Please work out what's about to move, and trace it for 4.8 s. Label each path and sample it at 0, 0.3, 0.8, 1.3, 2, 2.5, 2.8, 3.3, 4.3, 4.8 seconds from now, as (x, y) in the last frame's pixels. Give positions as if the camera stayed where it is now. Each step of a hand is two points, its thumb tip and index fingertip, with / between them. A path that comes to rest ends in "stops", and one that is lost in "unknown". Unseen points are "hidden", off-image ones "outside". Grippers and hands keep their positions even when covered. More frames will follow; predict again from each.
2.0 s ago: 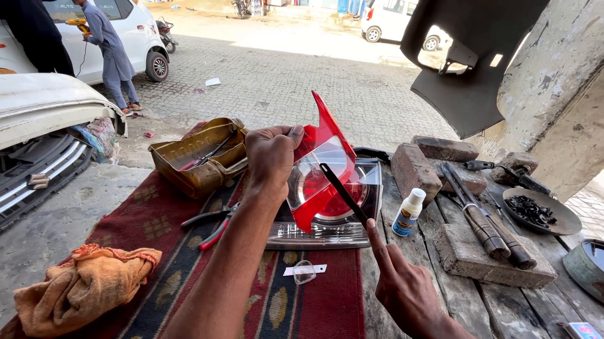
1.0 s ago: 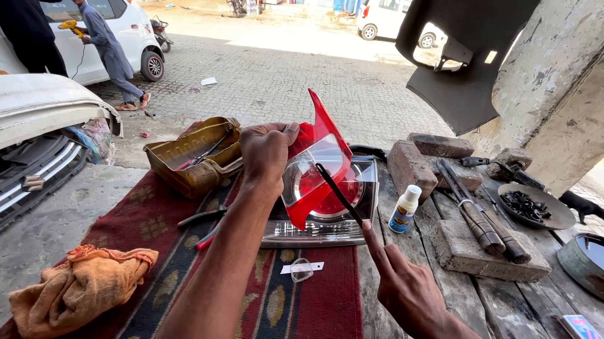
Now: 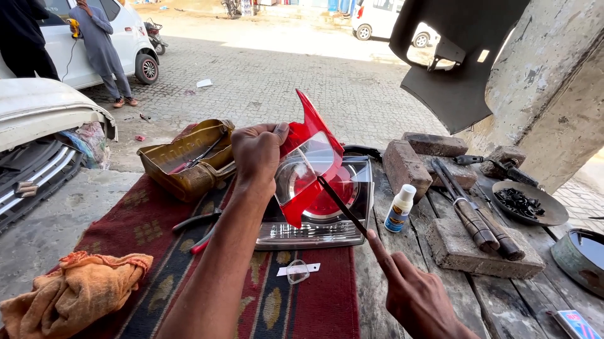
red and clear tail light lens piece: (308, 160) (322, 167) (339, 175) (351, 177) (354, 178) (332, 173) (328, 173) (325, 175) (324, 172) (332, 171)
black hacksaw blade: (343, 207) (445, 117) hidden hidden hidden hidden hidden hidden (389, 105) hidden
left hand: (290, 127)/(291, 125) (303, 134)/(305, 135) (325, 141)/(327, 145) (338, 144)/(338, 146) (347, 145)/(347, 146) (336, 139)/(336, 140) (335, 141)/(334, 140) (337, 140)/(334, 138) (297, 81)/(295, 92) (303, 177)/(295, 168)
right hand: (400, 277)/(377, 234) (460, 170)/(462, 145) (454, 186)/(458, 190) (452, 175)/(457, 177) (385, 122)/(387, 113) (338, 135)/(349, 115) (335, 143)/(344, 123) (329, 145)/(339, 120) (352, 130)/(359, 119) (362, 129)/(366, 117)

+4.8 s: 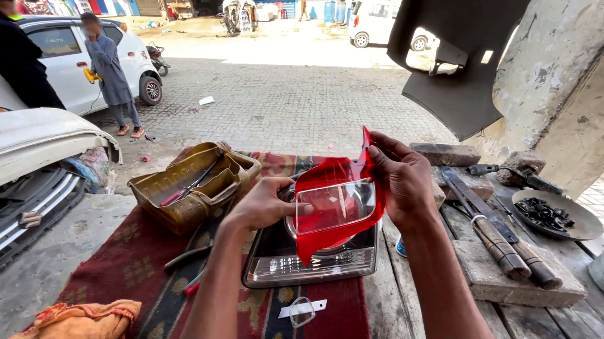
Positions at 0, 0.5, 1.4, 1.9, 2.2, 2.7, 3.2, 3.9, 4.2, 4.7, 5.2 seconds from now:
red and clear tail light lens piece: (338, 196) (327, 201) (319, 194) (324, 194) (331, 199) (330, 209) (330, 209) (328, 184) (323, 171) (304, 157) (282, 149)
black hacksaw blade: hidden hidden hidden hidden hidden hidden hidden hidden hidden (394, 131) (313, 181)
black and chrome tail light assembly: (313, 237) (304, 226) stops
left hand: (306, 204)/(297, 194) (296, 190)/(289, 176) (310, 162)/(314, 165) (316, 169)/(319, 169) (323, 181)/(323, 175) (328, 189)/(328, 177) (336, 188)/(336, 180) (318, 169)/(316, 161) (312, 167)/(313, 159) (288, 157)/(285, 147) (267, 146)/(261, 140)
right hand: (367, 149)/(371, 135) (356, 152)/(361, 140) (336, 157)/(345, 138) (337, 160)/(342, 141) (334, 161)/(339, 142) (331, 161)/(333, 146) (329, 160)/(330, 148) (472, 183)/(475, 186) (472, 201)/(478, 202) (391, 147)/(397, 135) (336, 234)/(333, 193)

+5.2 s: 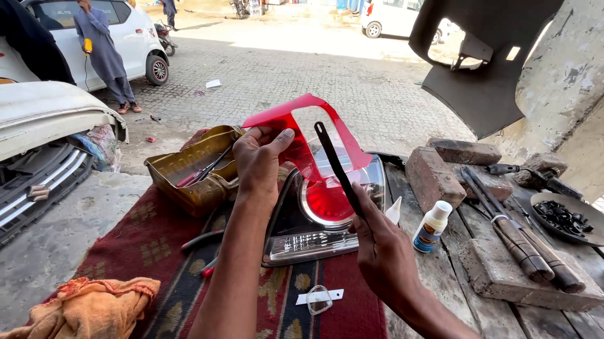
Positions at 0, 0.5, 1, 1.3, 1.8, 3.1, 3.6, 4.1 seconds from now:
black hacksaw blade: (339, 169) (334, 179) (332, 177) (329, 177) (327, 178) (322, 178) stops
left hand: (294, 131)/(288, 125) (296, 129)/(291, 125) (292, 127)/(286, 126) (291, 128)/(285, 125) (290, 131)/(282, 123) (284, 131)/(275, 124) stops
right hand: (360, 225)/(359, 183) (358, 233)/(356, 195) (348, 230)/(353, 190) (358, 247)/(353, 194) (356, 252)/(352, 199) stops

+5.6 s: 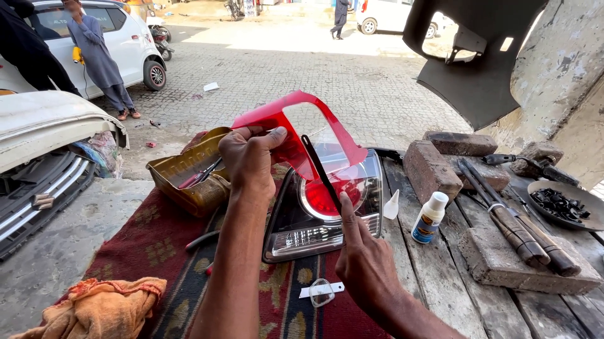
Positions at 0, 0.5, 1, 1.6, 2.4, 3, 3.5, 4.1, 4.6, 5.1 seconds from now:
red and clear tail light lens piece: (301, 132) (298, 132) (299, 132) (298, 131) (294, 129) (326, 134) (345, 143) (360, 149) (363, 147) (368, 142)
black hacksaw blade: (323, 175) (322, 177) (324, 182) (326, 181) (413, 143) hidden hidden hidden hidden hidden
left hand: (287, 133)/(279, 125) (282, 134)/(273, 126) (284, 133)/(275, 126) (284, 132)/(275, 124) (277, 130)/(267, 124) (306, 132)/(294, 124) (329, 141)/(317, 127) (353, 147)/(345, 136) (340, 120)/(340, 123) (274, 18)/(279, 27)
right hand: (353, 245)/(348, 195) (358, 246)/(349, 195) (362, 250)/(352, 198) (366, 252)/(355, 200) (423, 202)/(427, 162) (489, 189)/(495, 197) (416, 106)/(409, 106) (399, 130)/(391, 121) (401, 126)/(393, 122) (408, 124)/(403, 120)

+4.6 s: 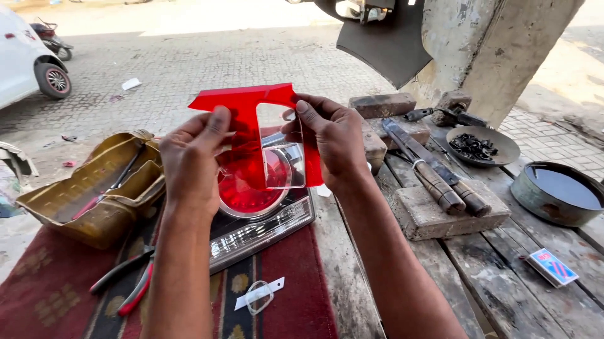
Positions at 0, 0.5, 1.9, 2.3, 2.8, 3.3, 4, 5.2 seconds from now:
red and clear tail light lens piece: (264, 134) (272, 125) (263, 144) (261, 144) (265, 145) (264, 145) (266, 144) (227, 139)
left hand: (225, 107)/(229, 110) outside (254, 128)/(253, 128) (256, 129)/(252, 131) (257, 131)/(252, 137) (258, 135)/(252, 134) (255, 134)/(254, 134) (202, 124)/(187, 153)
right hand: (301, 103)/(294, 98) (309, 98)/(305, 94) (296, 109)/(294, 105) (300, 108)/(295, 105) (300, 110)/(295, 106) (299, 110)/(292, 108) (301, 111)/(293, 110) (346, 179)/(349, 169)

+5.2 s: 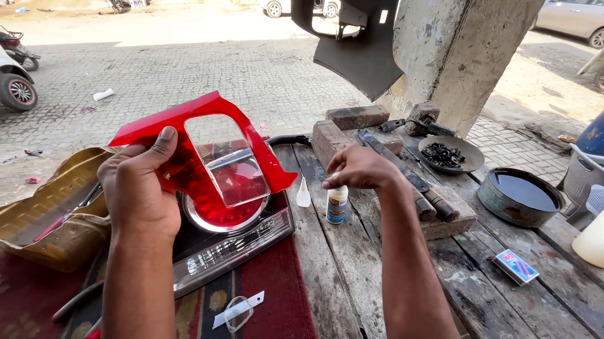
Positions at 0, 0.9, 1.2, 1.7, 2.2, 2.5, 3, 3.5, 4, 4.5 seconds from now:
red and clear tail light lens piece: (203, 149) (207, 148) (215, 154) (229, 160) (227, 161) (230, 160) (234, 158) (220, 150) (173, 173) (166, 182)
black hacksaw blade: hidden hidden hidden hidden hidden hidden hidden (335, 101) (229, 147) (237, 173)
small white glue bottle: (337, 201) (355, 206) stops
left hand: (177, 134)/(161, 164) (178, 132)/(160, 166) (189, 136)/(182, 147) (205, 139)/(200, 149) (206, 138)/(199, 149) (205, 138)/(200, 149) (212, 138)/(206, 151) (192, 134)/(188, 145) (140, 136)/(146, 145) (133, 143)/(141, 153)
right hand: (324, 186)/(326, 176) (356, 199)/(347, 192) (344, 200)/(342, 189) (330, 153)/(339, 157) (339, 140)/(338, 143) (390, 131)/(386, 138) (382, 153)/(394, 152) (330, 107)/(339, 101) (273, 152)/(255, 147) (283, 173)/(267, 165)

